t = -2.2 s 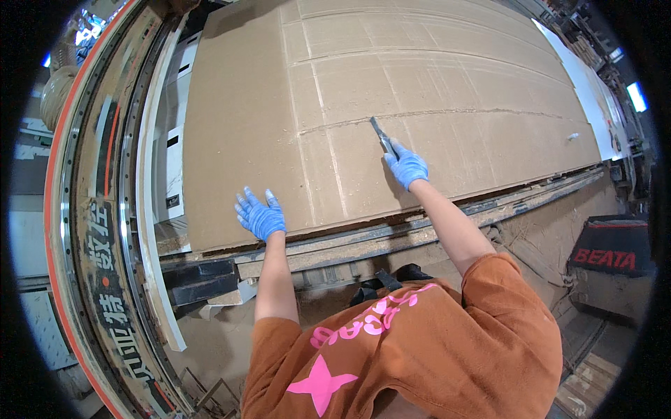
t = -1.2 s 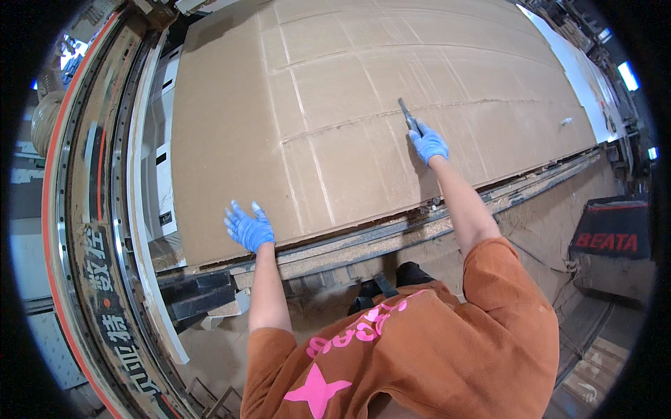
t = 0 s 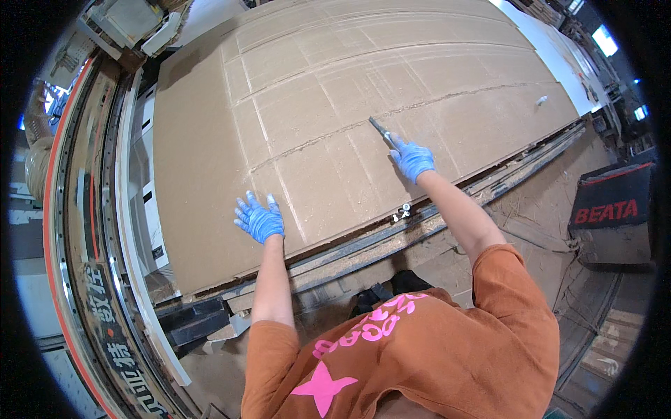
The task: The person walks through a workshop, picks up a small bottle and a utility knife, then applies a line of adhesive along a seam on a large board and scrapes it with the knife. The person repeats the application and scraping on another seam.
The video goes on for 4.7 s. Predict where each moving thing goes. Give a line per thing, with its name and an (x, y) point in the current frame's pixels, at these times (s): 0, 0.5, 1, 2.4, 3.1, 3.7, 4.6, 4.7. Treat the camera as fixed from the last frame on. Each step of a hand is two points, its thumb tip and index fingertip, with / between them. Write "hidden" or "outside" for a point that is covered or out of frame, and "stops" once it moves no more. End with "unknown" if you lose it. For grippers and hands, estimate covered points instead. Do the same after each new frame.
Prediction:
utility knife with metal blade: (387, 135) (392, 123) (393, 132) (408, 124) (417, 120) (429, 114) (454, 119) (455, 121)
right hand: (396, 153)/(397, 135) (396, 137)/(401, 125) (399, 143)/(405, 132) (412, 136)/(421, 129) (420, 130)/(425, 130) (428, 123)/(432, 121) (444, 123)/(449, 118) (450, 126)/(456, 119)

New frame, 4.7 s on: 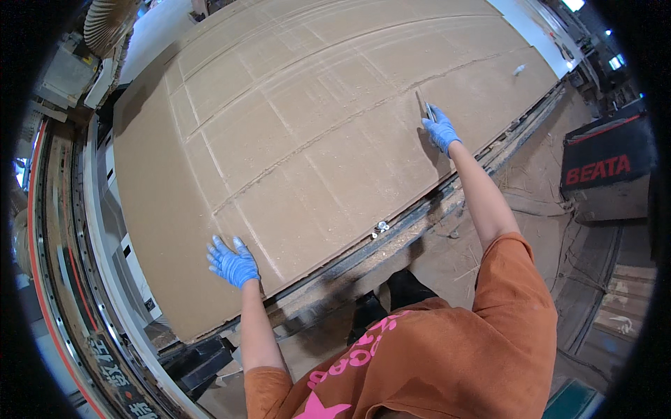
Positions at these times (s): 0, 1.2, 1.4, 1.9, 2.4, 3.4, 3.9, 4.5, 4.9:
utility knife with metal blade: (428, 110) (407, 112) (419, 97) (408, 107) (435, 88) (442, 89) stops
left hand: (237, 238)/(215, 235) (290, 197)/(264, 184) unknown
right hand: (423, 118)/(429, 107) (415, 117)/(419, 115) (419, 107)/(422, 107) (417, 108)/(420, 107) (429, 98)/(432, 98) (440, 95)/(442, 94) (451, 105)/(450, 92) (448, 101)/(450, 95) (449, 97)/(452, 96)

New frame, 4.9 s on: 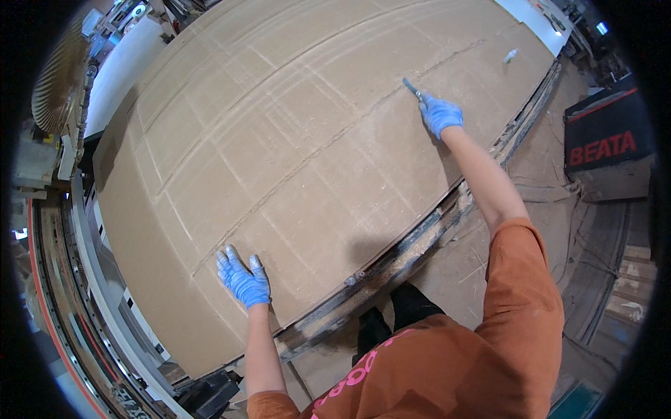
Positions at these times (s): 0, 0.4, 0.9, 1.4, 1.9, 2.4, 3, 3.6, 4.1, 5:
utility knife with metal blade: (416, 92) (428, 84) (436, 82) (444, 81) (447, 85) (438, 83) (450, 68) (459, 74) (452, 74) (456, 69)
left hand: (253, 258)/(227, 247) (253, 257)/(227, 246) (252, 258)/(227, 247) (252, 257)/(226, 246) (306, 205)/(276, 190) (314, 196)/(285, 183) stops
right hand: (424, 103)/(428, 100) (433, 96)/(436, 94) (440, 94)/(444, 91) (446, 93)/(449, 87) (452, 96)/(451, 87) (448, 91)/(444, 82) (455, 77)/(452, 70) (466, 90)/(464, 79) (462, 87)/(459, 77) (467, 74)/(467, 76)

